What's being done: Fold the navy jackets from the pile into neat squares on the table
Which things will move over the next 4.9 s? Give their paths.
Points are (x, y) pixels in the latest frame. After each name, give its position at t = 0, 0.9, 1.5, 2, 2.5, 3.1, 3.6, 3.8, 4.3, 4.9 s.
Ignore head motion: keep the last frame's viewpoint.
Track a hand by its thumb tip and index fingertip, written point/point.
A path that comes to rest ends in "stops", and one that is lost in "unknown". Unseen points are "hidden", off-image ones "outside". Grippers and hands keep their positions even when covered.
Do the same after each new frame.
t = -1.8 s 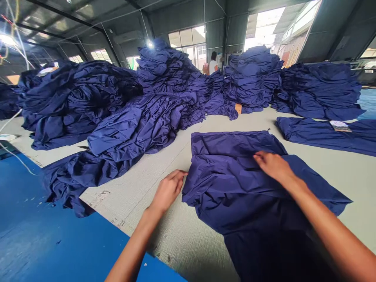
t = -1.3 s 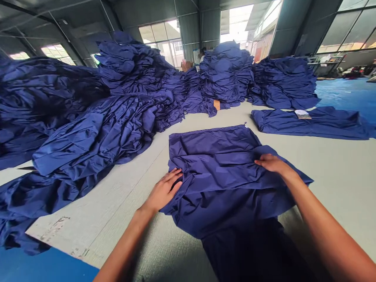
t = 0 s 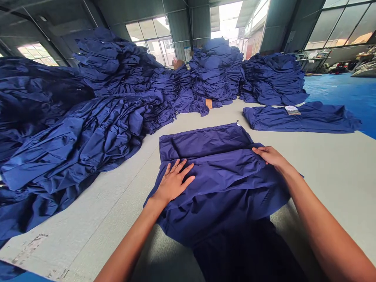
navy jacket: (219, 186) (218, 188) (226, 205) (225, 206) (227, 202) (216, 181) (220, 173) (217, 174) stops
left hand: (194, 180)/(192, 165) (187, 177)/(185, 166) outside outside (176, 236)/(182, 232) (211, 180)/(200, 165) (177, 153)/(179, 147) (182, 161)/(183, 156) (220, 170)/(219, 168) (222, 176)/(220, 160)
right hand: (251, 149)/(256, 158) (232, 162)/(233, 153) (320, 265)/(283, 252) outside (294, 218)/(286, 215) (232, 165)/(235, 154) (251, 146)/(247, 142) (247, 154)/(244, 151) (233, 162)/(226, 160) (228, 162)/(223, 155)

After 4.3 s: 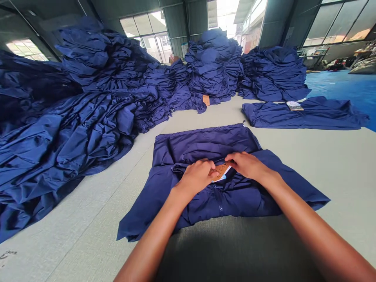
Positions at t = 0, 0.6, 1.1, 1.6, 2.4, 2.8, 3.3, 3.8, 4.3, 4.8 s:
bunch of paper hang tags: (221, 172) (221, 169) (222, 164) (230, 167) (221, 159) (223, 157) (221, 160) (222, 166) (231, 175) (235, 185)
left hand: (217, 172)/(216, 170) (220, 180)/(217, 161) (219, 171)/(221, 159) (223, 198)/(226, 156) (207, 169)/(207, 169) (205, 167)/(203, 165) (217, 168)/(216, 160) (220, 175)/(215, 172) (217, 186)/(214, 176) (208, 175)/(208, 174)
right hand: (233, 163)/(225, 160) (227, 163)/(222, 155) (228, 144)/(229, 151) (232, 156)/(230, 151) (233, 154)/(239, 157) (232, 150)/(241, 155) (226, 155)/(232, 158) (227, 154)/(227, 149) (224, 165)/(231, 171) (227, 175)/(237, 177)

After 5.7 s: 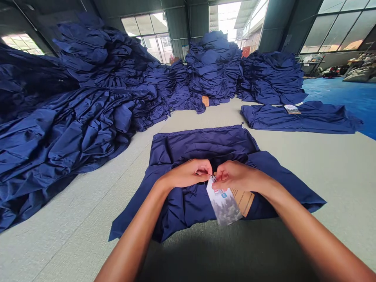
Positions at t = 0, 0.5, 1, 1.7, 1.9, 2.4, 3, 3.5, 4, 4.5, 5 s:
bunch of paper hang tags: (229, 201) (228, 206) (232, 220) (225, 214) (228, 217) (235, 233) (229, 230) (228, 225) (226, 217) (227, 217) (226, 221)
left hand: (212, 180)/(211, 178) (208, 177)/(208, 178) (208, 185)/(208, 186) (209, 199)/(213, 193) (208, 200)/(212, 194) (208, 200)/(207, 196) (212, 193)/(215, 191) (208, 190)/(213, 191) (218, 180)/(220, 181) (210, 190)/(210, 186) (202, 185)/(202, 182)
right hand: (214, 187)/(221, 186) (219, 195)/(234, 193) (222, 203)/(235, 195) (219, 196)/(235, 198) (213, 198)/(232, 195) (229, 225)/(247, 222) (228, 195)/(224, 194) (222, 194)/(217, 194) (219, 189)/(223, 189) (219, 186)/(223, 186) (232, 187)/(226, 181)

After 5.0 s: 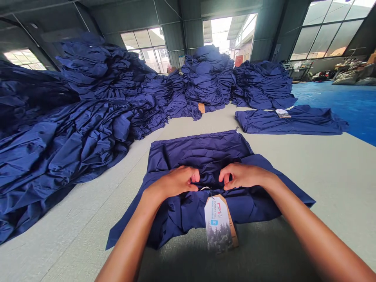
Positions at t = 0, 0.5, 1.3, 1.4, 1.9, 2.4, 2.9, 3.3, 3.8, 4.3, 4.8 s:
navy jacket: (207, 180) (209, 183) (212, 186) (212, 186) (209, 186) stops
bunch of paper hang tags: (220, 223) (223, 230) (243, 275) (238, 268) (227, 227) stops
left hand: (197, 190)/(197, 186) (217, 214)/(208, 205) (235, 260)/(227, 253) (233, 257)/(226, 258) (209, 194)/(207, 196) (188, 178)/(184, 183) (178, 174)/(178, 174) (165, 176)/(170, 174) (183, 181)/(185, 176) (187, 191)/(182, 196) (199, 189)/(199, 174)
right hand: (225, 190)/(221, 185) (226, 196)/(221, 192) (224, 200)/(226, 200) (225, 200)/(227, 201) (229, 186)/(225, 185) (227, 177)/(228, 177) (239, 160)/(236, 157) (248, 161)/(245, 159) (239, 169)/(235, 162) (249, 180)/(247, 181) (221, 181)/(217, 169)

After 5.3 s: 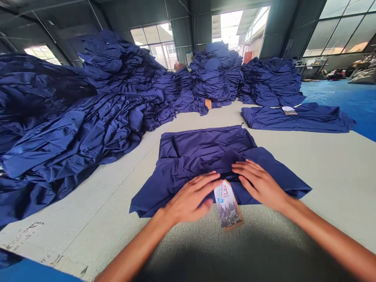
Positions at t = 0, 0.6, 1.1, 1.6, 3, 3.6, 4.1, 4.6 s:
bunch of paper hang tags: (228, 205) (228, 205) (243, 219) (222, 142) (239, 131) (232, 136) (226, 226) (220, 214)
left hand: (210, 199)/(222, 181) (219, 209)/(230, 202) (217, 196)/(217, 185) (217, 196)/(221, 189) (206, 168)/(198, 171) (209, 175)/(216, 169) (209, 177)/(216, 174) (194, 187)/(200, 179)
right hand: (240, 180)/(229, 171) (242, 200)/(228, 188) (236, 201)/(223, 192) (214, 153)/(216, 158) (228, 141)/(226, 139) (222, 149)/(218, 145) (239, 211)/(217, 206) (239, 196)/(227, 184)

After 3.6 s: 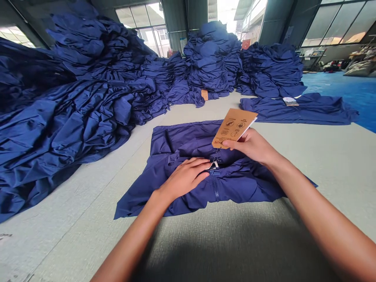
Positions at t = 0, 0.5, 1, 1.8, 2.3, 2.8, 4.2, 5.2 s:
bunch of paper hang tags: (234, 128) (227, 231) (220, 219) (220, 219) (220, 219) (220, 219) (230, 224) (234, 243)
left hand: (207, 174)/(214, 167) (207, 175)/(214, 171) (190, 188)/(197, 178) (179, 168)/(184, 163) (180, 164)/(185, 163) (201, 161)/(200, 150) (217, 223)/(228, 214) (225, 248)/(222, 238)
right hand: (223, 144)/(217, 139) (241, 214)/(217, 209) (242, 198)/(229, 185) (242, 162)/(238, 160) (243, 143)/(239, 149) (216, 172)/(213, 149) unknown

